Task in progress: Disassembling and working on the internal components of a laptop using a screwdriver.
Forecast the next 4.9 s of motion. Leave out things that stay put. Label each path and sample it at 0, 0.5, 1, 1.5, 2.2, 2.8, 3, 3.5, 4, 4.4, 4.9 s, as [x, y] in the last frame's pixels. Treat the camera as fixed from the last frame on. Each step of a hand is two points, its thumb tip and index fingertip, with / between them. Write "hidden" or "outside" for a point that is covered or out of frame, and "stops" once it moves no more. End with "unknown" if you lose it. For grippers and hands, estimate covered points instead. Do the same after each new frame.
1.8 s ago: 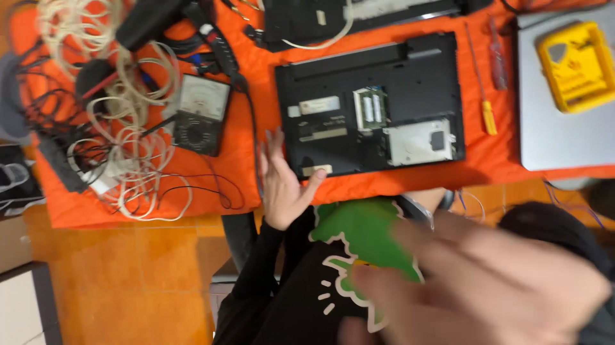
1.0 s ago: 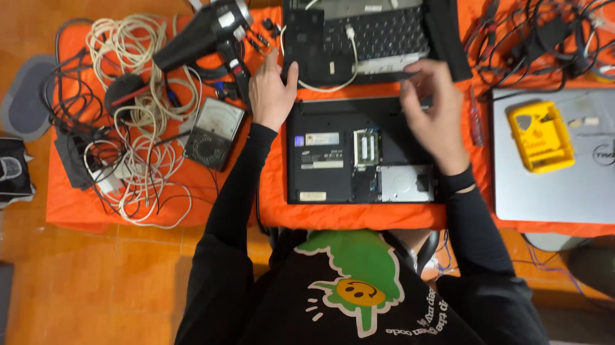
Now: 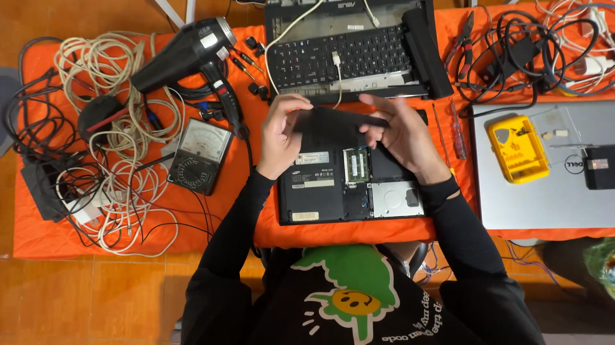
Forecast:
black L-shaped laptop access cover: [338, 125] [348, 74] [328, 111] [393, 101] [443, 155] [425, 165] [384, 183] [375, 187] stops
left hand: [305, 113]/[305, 107] [322, 136]/[306, 85] [306, 116]/[317, 117] [284, 105]/[310, 87] [300, 179]/[274, 152] [318, 191]/[282, 156] [342, 204]/[305, 162] [356, 219]/[328, 163] stops
right hand: [398, 100]/[363, 99] [386, 110]/[382, 93] [367, 122]/[354, 102] [413, 114]/[412, 100] [472, 166]/[477, 151] [448, 175]/[451, 163] [416, 189]/[423, 177] [400, 193]/[404, 185] [399, 198]/[409, 187] [398, 194]/[406, 184] [399, 195]/[409, 179]

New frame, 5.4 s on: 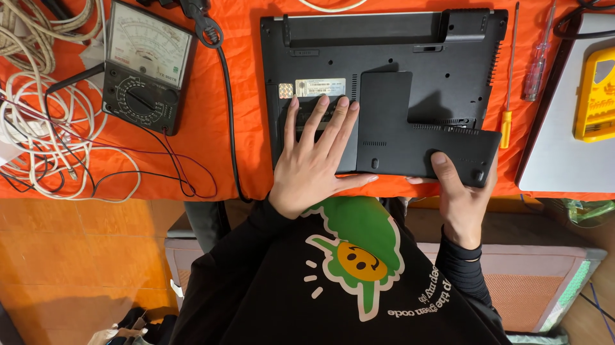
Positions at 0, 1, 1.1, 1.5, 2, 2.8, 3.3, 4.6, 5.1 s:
black L-shaped laptop access cover: [407, 140] [406, 136] [406, 137] [401, 133] [400, 130] [398, 129] [401, 126] [400, 127] [401, 132]
left hand: [375, 179]/[351, 107] [375, 175]/[353, 107] [374, 174]/[353, 107] [373, 170]/[360, 107] [372, 166]/[362, 104] [382, 156]/[382, 100] [390, 130]/[404, 85] outside outside
right hand: [439, 154]/[457, 136] [438, 150]/[452, 131] [437, 151]/[452, 135] [433, 147]/[447, 128] [441, 144]/[474, 120] [418, 143]/[474, 124] [417, 145]/[478, 121] [430, 138]/[487, 110] [429, 145]/[483, 119]

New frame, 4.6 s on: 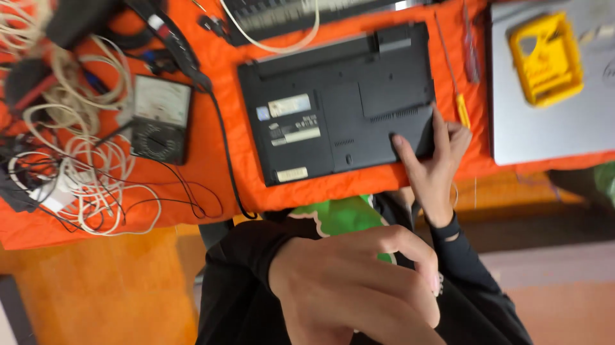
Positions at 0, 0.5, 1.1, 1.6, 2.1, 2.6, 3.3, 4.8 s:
left hand: outside/[434, 340] outside [415, 255]/[419, 263] [364, 161]/[358, 125] [367, 160]/[372, 123] [375, 156]/[374, 119] [378, 154]/[381, 119] [377, 153]/[397, 118]
right hand: [394, 140]/[433, 107] [394, 145]/[433, 115] [397, 148]/[430, 115] [390, 160]/[426, 110] [395, 156]/[425, 111] [397, 155]/[421, 113] [391, 164]/[425, 110] [401, 156]/[428, 110]

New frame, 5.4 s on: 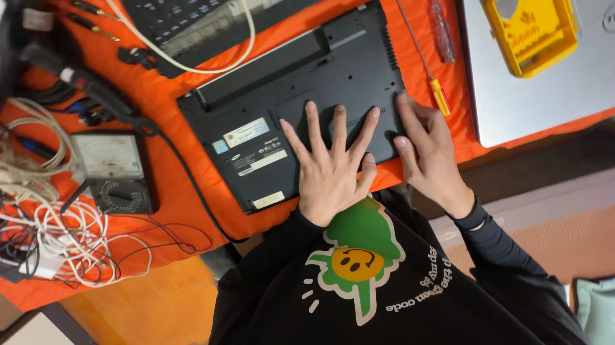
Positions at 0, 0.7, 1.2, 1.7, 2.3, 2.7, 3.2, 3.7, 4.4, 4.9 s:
yellow-handled screwdriver: [425, 63] [425, 63] [425, 63] [425, 63] [425, 63] [425, 63] [425, 63] [425, 63] [422, 50] [422, 48]
left hand: [365, 152]/[375, 110] [234, 169]/[188, 138] [224, 170]/[184, 132] [226, 220]/[206, 199] [199, 189]/[172, 145] [189, 180]/[174, 133] [185, 173]/[174, 122] [184, 172]/[173, 118] [192, 168]/[182, 115] [198, 168]/[192, 117]
right hand: [397, 137]/[399, 100] [347, 119]/[364, 67] [311, 138]/[329, 78] [328, 164]/[346, 84] [405, 103]/[404, 49] [418, 86]/[426, 54] [440, 74]/[468, 39] [432, 62]/[456, 48] [430, 56]/[444, 52] [434, 58]/[445, 51]

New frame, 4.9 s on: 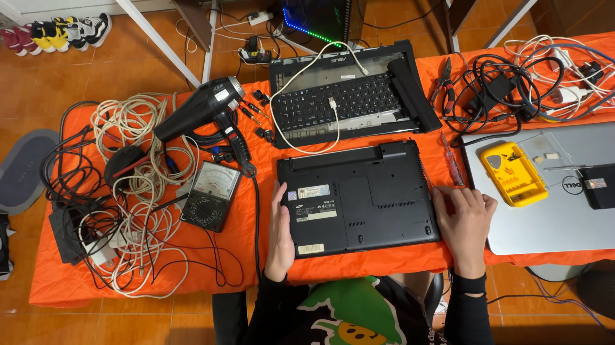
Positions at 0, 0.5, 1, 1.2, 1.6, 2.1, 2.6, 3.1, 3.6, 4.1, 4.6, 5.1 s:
yellow-handled screwdriver: [428, 180] [427, 181] [428, 182] [427, 182] [426, 182] [431, 187] [431, 187] [437, 190] [493, 174] [586, 172] [589, 172] [607, 168]
right hand: [436, 193]/[442, 191] [436, 193]/[441, 191] [435, 193]/[440, 192] [435, 193]/[440, 192] [435, 193]/[440, 192] [440, 194]/[447, 192] [459, 201]/[471, 198] [448, 217]/[459, 207] [527, 185]/[531, 191] outside outside/[612, 199] outside

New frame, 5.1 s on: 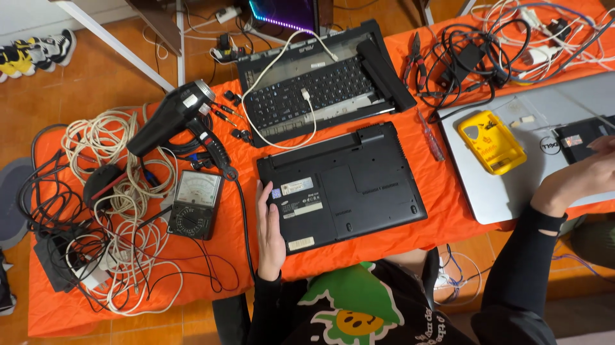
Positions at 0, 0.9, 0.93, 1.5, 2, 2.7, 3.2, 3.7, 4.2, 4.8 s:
yellow-handled screwdriver: [589, 111] [595, 96] [597, 99] [587, 110] [577, 148] [549, 150] [544, 148] [548, 148] [546, 145] [549, 141]
right hand: outside/[601, 153] outside/[587, 152] outside/[589, 150] [611, 146]/[590, 140] outside/[607, 156] [595, 158]/[580, 160] [588, 154]/[575, 153] [592, 154]/[577, 155] [590, 151]/[575, 152] [584, 152]/[573, 150]

